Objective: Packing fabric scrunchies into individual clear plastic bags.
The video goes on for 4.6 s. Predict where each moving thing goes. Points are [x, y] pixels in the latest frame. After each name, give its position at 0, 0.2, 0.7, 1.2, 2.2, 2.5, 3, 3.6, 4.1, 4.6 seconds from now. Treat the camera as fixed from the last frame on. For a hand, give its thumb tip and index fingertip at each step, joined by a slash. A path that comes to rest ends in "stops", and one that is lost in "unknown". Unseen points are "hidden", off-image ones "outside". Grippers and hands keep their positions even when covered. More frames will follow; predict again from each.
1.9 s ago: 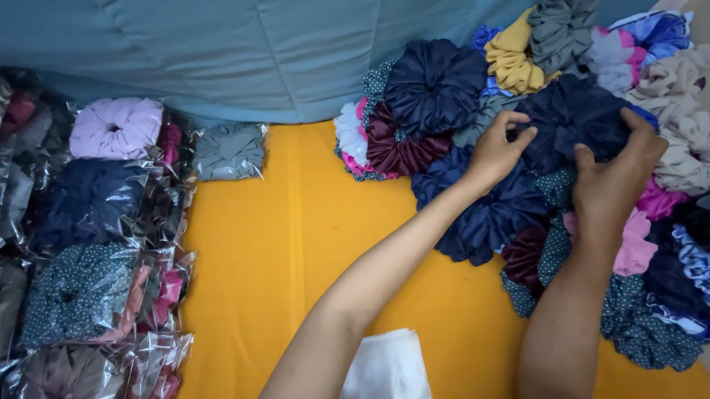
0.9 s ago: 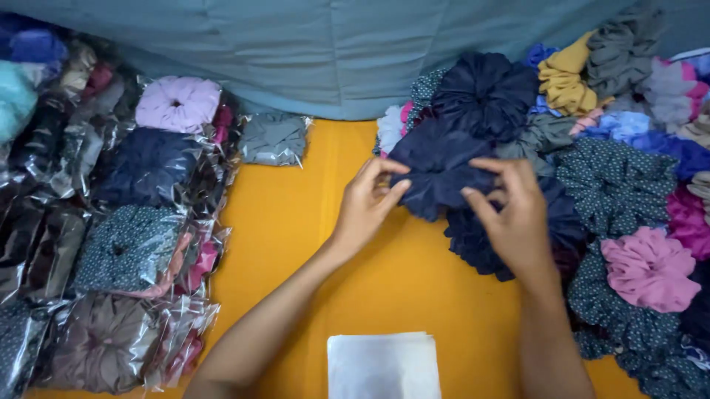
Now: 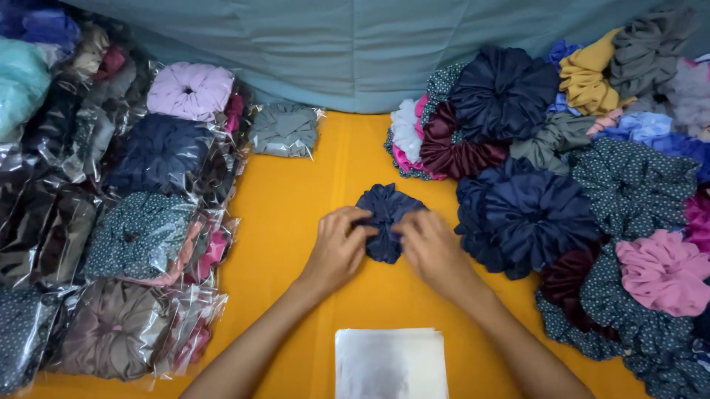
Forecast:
navy blue scrunchie: [388, 222] [391, 220] [389, 221] [390, 222] [391, 217] [394, 219] [397, 218] [397, 216] [400, 214] [390, 224]
left hand: [363, 240]/[374, 234] [366, 255]/[378, 248] [373, 254]/[372, 248] [375, 266]/[378, 244] [368, 255]/[378, 236] [365, 254]/[372, 250] [369, 248]/[376, 247] [366, 246]/[377, 237] [370, 245]/[381, 230] [383, 252]/[376, 248]
right hand: [402, 241]/[395, 229] [385, 272]/[388, 249] [404, 252]/[405, 251] [393, 256]/[392, 252] [383, 256]/[378, 247] [401, 246]/[400, 248] [400, 252]/[399, 253] [402, 248]/[399, 247] [395, 250]/[385, 241] [383, 258]/[382, 246]

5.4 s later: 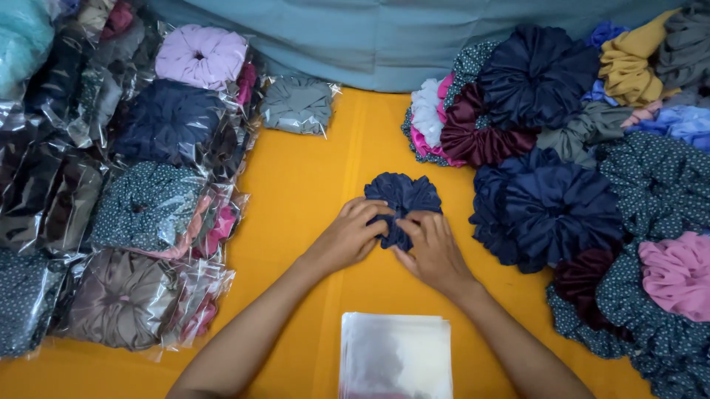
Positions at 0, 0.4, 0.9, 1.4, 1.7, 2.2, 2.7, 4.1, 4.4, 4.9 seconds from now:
left hand: [379, 237]/[383, 236] [382, 240]/[380, 234] [381, 242]/[389, 238] [375, 246]/[397, 224] [374, 242]/[386, 229] [373, 235]/[395, 221] [377, 233]/[385, 224] [370, 226]/[393, 219] [384, 232]/[384, 227] [378, 234]/[384, 224]
right hand: [395, 246]/[399, 223] [414, 232]/[416, 230] [392, 257]/[400, 234] [419, 245]/[418, 248] [404, 242]/[403, 236] [395, 244]/[392, 228] [392, 250]/[398, 234] [395, 241]/[394, 225] [416, 229]/[418, 232] [416, 231]/[416, 233]

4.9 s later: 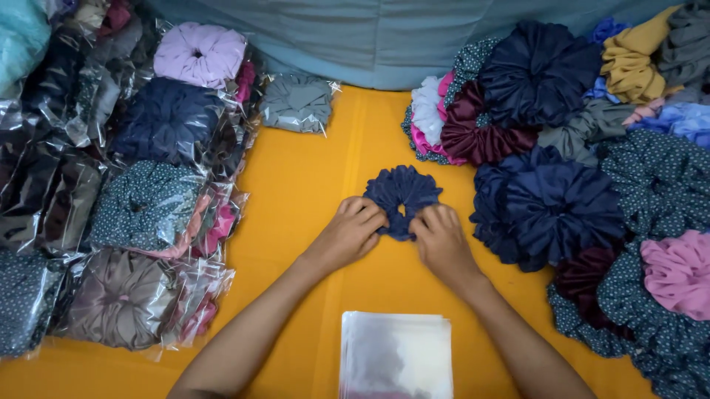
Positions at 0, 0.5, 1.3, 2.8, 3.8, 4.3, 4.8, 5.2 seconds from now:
navy blue scrunchie: [403, 203] [400, 204] [406, 204] [407, 212] [407, 212] [408, 209] [420, 215] [430, 223]
clear plastic bag: hidden hidden hidden [393, 356] [394, 336] [376, 298] [363, 220] [374, 206]
left hand: [379, 234]/[386, 223] [387, 241]/[384, 222] [375, 227]/[384, 227] [368, 339]/[373, 309] [381, 298]/[377, 298] [358, 250]/[374, 259] [336, 179]/[352, 173] [342, 171]/[361, 169]
right hand: [417, 230]/[417, 233] [405, 240]/[404, 235] [414, 233]/[410, 235] [427, 334]/[418, 318] [430, 299]/[428, 292] [416, 208]/[425, 173] [426, 215]/[424, 177] [443, 225]/[440, 192]

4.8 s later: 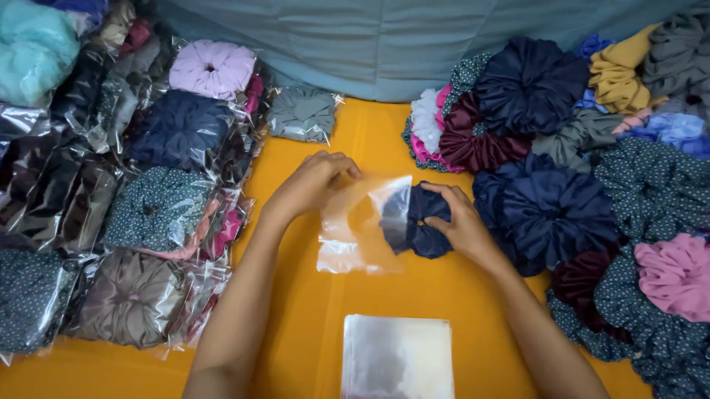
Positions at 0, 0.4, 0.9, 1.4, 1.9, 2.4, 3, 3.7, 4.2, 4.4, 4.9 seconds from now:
navy blue scrunchie: [419, 221] [430, 228] [431, 230] [460, 267] [390, 264] [388, 271] [401, 250] [404, 227] [406, 233] stops
clear plastic bag: [364, 225] [375, 212] [379, 207] [383, 208] [381, 205] [376, 199] [379, 188] [390, 189] stops
left hand: [337, 185]/[354, 180] [344, 178]/[362, 176] [378, 230]/[384, 221] [379, 241]/[378, 231] [376, 232]/[379, 227] [381, 220]/[380, 217] [386, 226]/[387, 223] [378, 226]/[385, 219] [378, 227]/[385, 224] [385, 229]/[392, 223] [381, 222]/[391, 217]
right hand: [425, 221]/[423, 184] [442, 230]/[438, 198] [440, 232]/[433, 210] [468, 267]/[451, 261] [398, 262]/[379, 256] [388, 271]/[373, 269] [403, 244]/[404, 225] [406, 222]/[432, 187] [424, 215]/[430, 192] [423, 208]/[429, 193] [398, 256]/[386, 235]

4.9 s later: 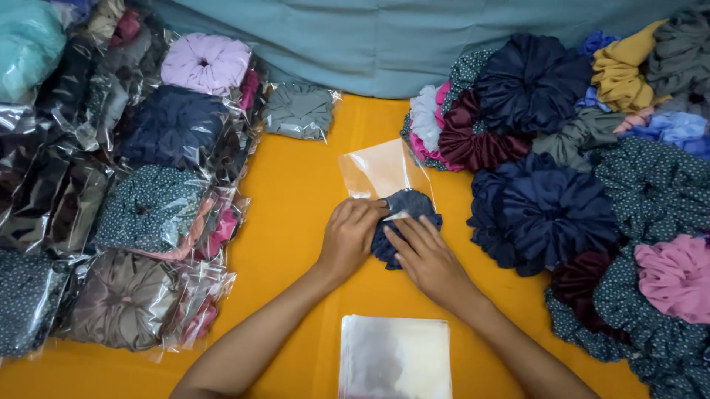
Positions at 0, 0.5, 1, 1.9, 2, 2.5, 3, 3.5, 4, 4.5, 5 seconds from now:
navy blue scrunchie: [405, 229] [405, 246] [398, 244] [388, 209] [386, 204] [387, 221] [384, 212] [382, 205] [382, 205] [388, 206] [389, 203]
clear plastic bag: [389, 186] [390, 202] [392, 215] [385, 206] [383, 205] [385, 220] [383, 218] [385, 216] stops
left hand: [379, 219]/[389, 214] [379, 236]/[390, 233] [359, 279]/[363, 265] [363, 288]/[370, 258] [360, 287]/[370, 256] [390, 305]/[389, 271] [379, 308]/[389, 277] [382, 306]/[388, 274] [385, 308]/[390, 275] [409, 200]/[406, 174] [400, 196]/[407, 181]
right hand: [396, 253]/[383, 232] [394, 280]/[383, 246] [386, 282]/[377, 243] [382, 237]/[369, 203] [379, 229]/[366, 197] [375, 249]/[369, 214] [368, 238]/[364, 204] [364, 227]/[359, 193] [361, 221]/[354, 190] [364, 236]/[366, 199] [364, 229]/[368, 197]

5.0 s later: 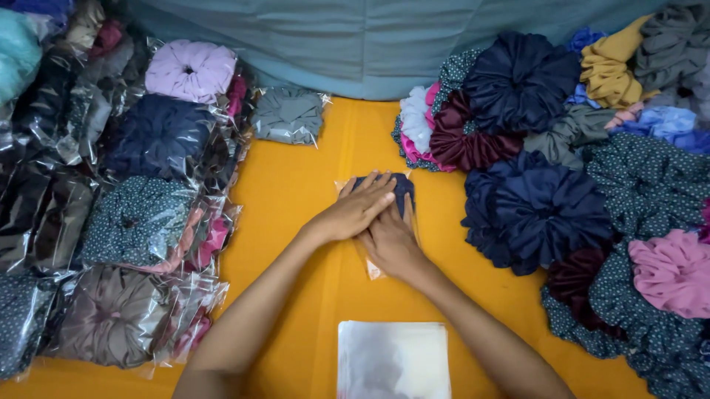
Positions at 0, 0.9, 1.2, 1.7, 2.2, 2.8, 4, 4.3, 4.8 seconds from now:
left hand: [390, 199]/[397, 184] [399, 230]/[418, 209] [396, 231]/[416, 211] [403, 236]/[417, 212] [403, 237]/[417, 212] [403, 240]/[416, 215] [403, 247]/[417, 216] stops
right hand: [356, 233]/[359, 201] [368, 275]/[373, 238] [366, 286]/[376, 253] [366, 287]/[371, 254] [362, 284]/[372, 246] [432, 239]/[434, 219] [428, 256]/[423, 253] [431, 254]/[426, 251] [422, 253]/[420, 251]

